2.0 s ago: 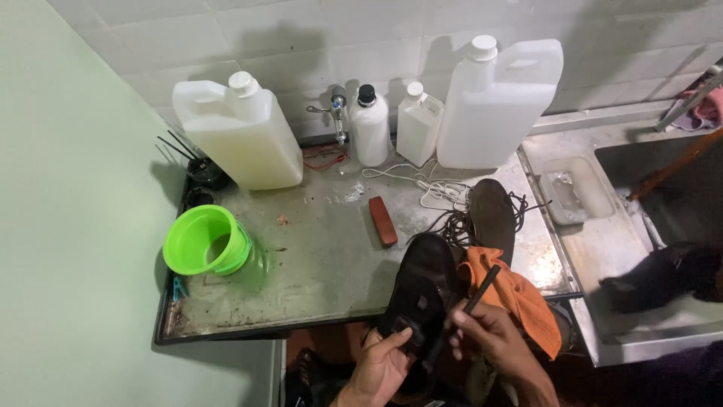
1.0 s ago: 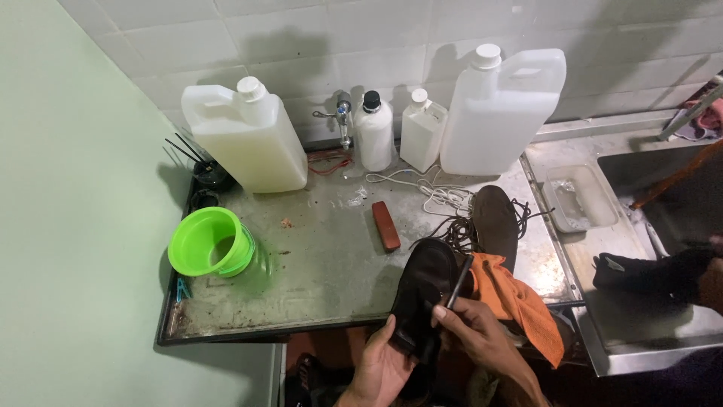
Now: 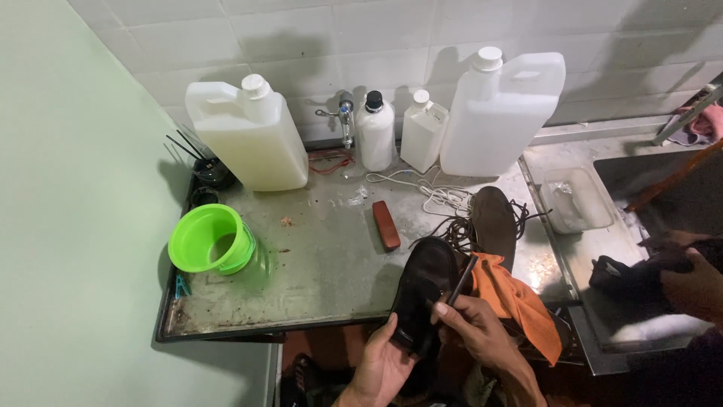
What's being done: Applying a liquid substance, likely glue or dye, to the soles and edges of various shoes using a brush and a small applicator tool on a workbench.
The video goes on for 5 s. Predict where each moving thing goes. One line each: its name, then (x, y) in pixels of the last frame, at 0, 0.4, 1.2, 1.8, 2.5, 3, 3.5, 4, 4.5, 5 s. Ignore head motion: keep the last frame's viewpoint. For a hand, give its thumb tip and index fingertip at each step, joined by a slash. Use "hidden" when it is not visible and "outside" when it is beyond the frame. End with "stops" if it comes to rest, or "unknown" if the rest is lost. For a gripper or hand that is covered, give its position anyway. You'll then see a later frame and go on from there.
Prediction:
thin black brush: (452, 302) (453, 301) (459, 302) (475, 302) (455, 290) (446, 284) (445, 291) (463, 285) stops
left hand: (394, 313)/(421, 298) (393, 311)/(423, 302) (392, 309)/(421, 297) (416, 330)/(423, 312) (419, 337)/(423, 322) (425, 334)/(426, 321) (423, 333)/(427, 324) (421, 328)/(423, 320) (416, 323)/(421, 316) (414, 323)/(421, 317)
right hand: (437, 305)/(435, 325) (435, 307)/(424, 321) (447, 303)/(442, 323) (466, 302)/(458, 321) (444, 282)/(442, 305) (434, 282)/(427, 300) (433, 290)/(426, 305) (464, 275)/(450, 292) stops

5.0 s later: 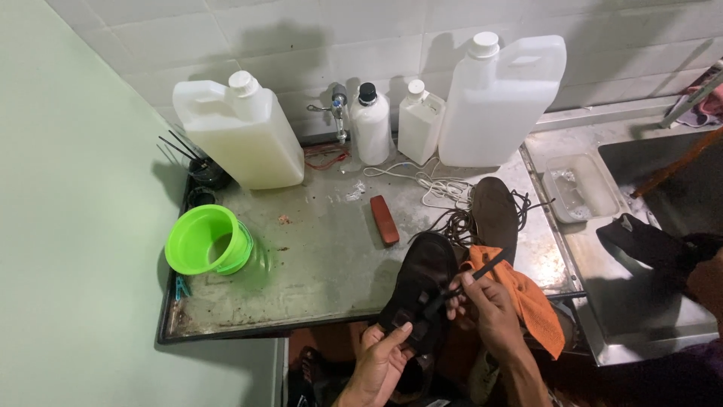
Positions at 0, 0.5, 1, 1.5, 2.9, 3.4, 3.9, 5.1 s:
thin black brush: (464, 283) (462, 282) (462, 285) (475, 290) (470, 296) (473, 289) (465, 297) (451, 291)
left hand: (411, 321)/(418, 314) (411, 322)/(414, 324) (411, 323)/(419, 320) (408, 322)/(403, 332) (411, 323)/(420, 317) (412, 322)/(420, 312) (408, 324)/(413, 311) (391, 308)/(420, 300)
right hand: (464, 273)/(451, 293) (455, 277)/(442, 294) (453, 281)/(437, 295) (465, 288)/(458, 310) (457, 294)/(447, 310) (464, 285)/(450, 298) (449, 301)/(451, 313) (435, 297)/(433, 308)

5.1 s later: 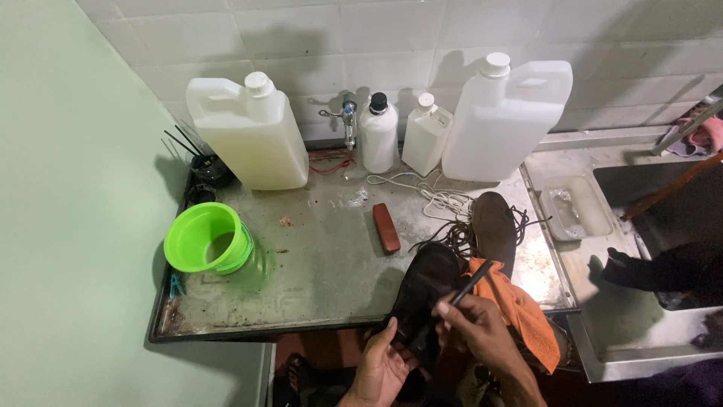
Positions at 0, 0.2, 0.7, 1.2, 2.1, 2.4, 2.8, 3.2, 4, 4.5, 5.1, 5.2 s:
thin black brush: (454, 302) (451, 301) (456, 301) (458, 298) (470, 302) (479, 300) (475, 298) (494, 291) (489, 286) (478, 286) (493, 291) (477, 298)
left hand: (395, 317)/(422, 310) (393, 316)/(422, 309) (392, 317)/(391, 357) (393, 317)/(388, 356) (405, 322)/(422, 324) (411, 329)/(423, 318) (414, 329)/(423, 320) (410, 330)/(420, 318) (410, 330)/(421, 315) (413, 331)/(425, 318) (424, 330)/(426, 311) (431, 329)/(432, 318)
right hand: (439, 307)/(436, 318) (434, 308)/(431, 318) (435, 306)/(428, 312) (440, 300)/(432, 311) (455, 301)/(444, 306) (465, 299)/(457, 311) (462, 295)/(452, 308) (485, 280)/(486, 316) (475, 280)/(462, 291) (462, 282)/(455, 302) (484, 285)/(471, 298) (460, 298)/(455, 303)

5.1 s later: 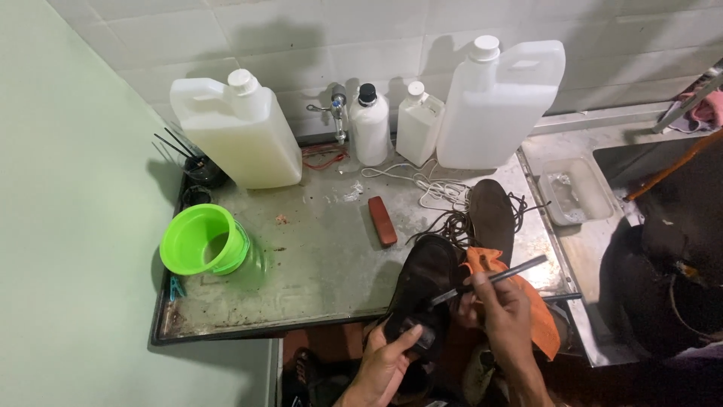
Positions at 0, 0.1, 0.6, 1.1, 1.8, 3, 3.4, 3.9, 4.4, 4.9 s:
thin black brush: (487, 280) (471, 288) (464, 280) (465, 274) (496, 297) (485, 276) (483, 282) (491, 279) (493, 280) (471, 292)
left hand: (419, 322)/(422, 302) (426, 321)/(428, 309) (426, 324)/(432, 314) (425, 326)/(423, 333) (422, 296)/(408, 277) (421, 297)/(410, 282) (422, 298)/(410, 282) (422, 297)/(409, 283) (419, 296)/(409, 278) (418, 302)/(414, 281)
right hand: (478, 274)/(466, 288) (454, 289)/(450, 293) (451, 280)/(448, 288) (456, 272)/(450, 283) (489, 289)/(485, 305) (470, 271)/(466, 286) (469, 280)/(463, 294) (481, 274)/(469, 282) (482, 274)/(473, 284) (456, 294)/(452, 299)

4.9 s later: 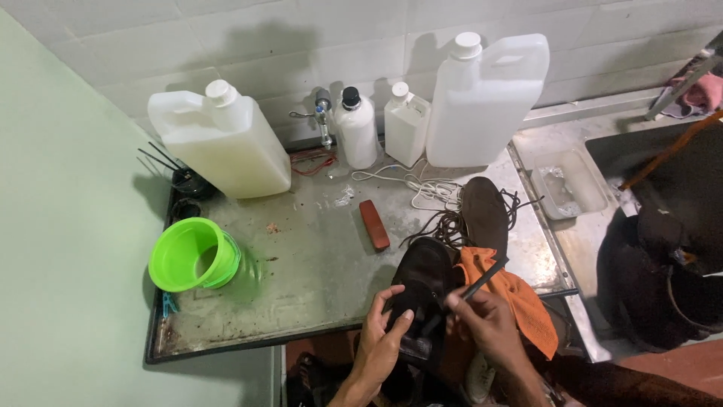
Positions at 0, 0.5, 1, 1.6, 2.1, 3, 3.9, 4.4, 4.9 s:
thin black brush: (464, 296) (477, 292) (477, 298) (498, 282) (504, 298) (462, 279) (476, 287) (499, 285) (505, 289)
left hand: (410, 310)/(407, 288) (414, 306)/(409, 285) (414, 300)/(409, 283) (405, 297)/(409, 284) (407, 299)/(410, 286) (422, 315)/(408, 282) (429, 323)/(406, 285) stops
right hand: (450, 299)/(447, 304) (465, 288)/(457, 298) (456, 301)/(453, 301) (482, 283)/(470, 294) (489, 290)/(476, 308) (451, 274)/(445, 287) (461, 285)/(454, 298) (486, 285)/(479, 302) (492, 281)/(487, 302)

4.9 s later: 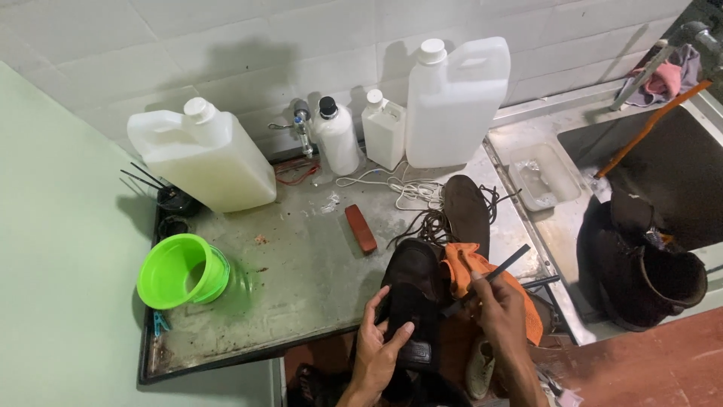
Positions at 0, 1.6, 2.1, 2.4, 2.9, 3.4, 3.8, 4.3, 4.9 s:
thin black brush: (486, 280) hidden hidden hidden (456, 269) (466, 286) (460, 289) (464, 290) (472, 294)

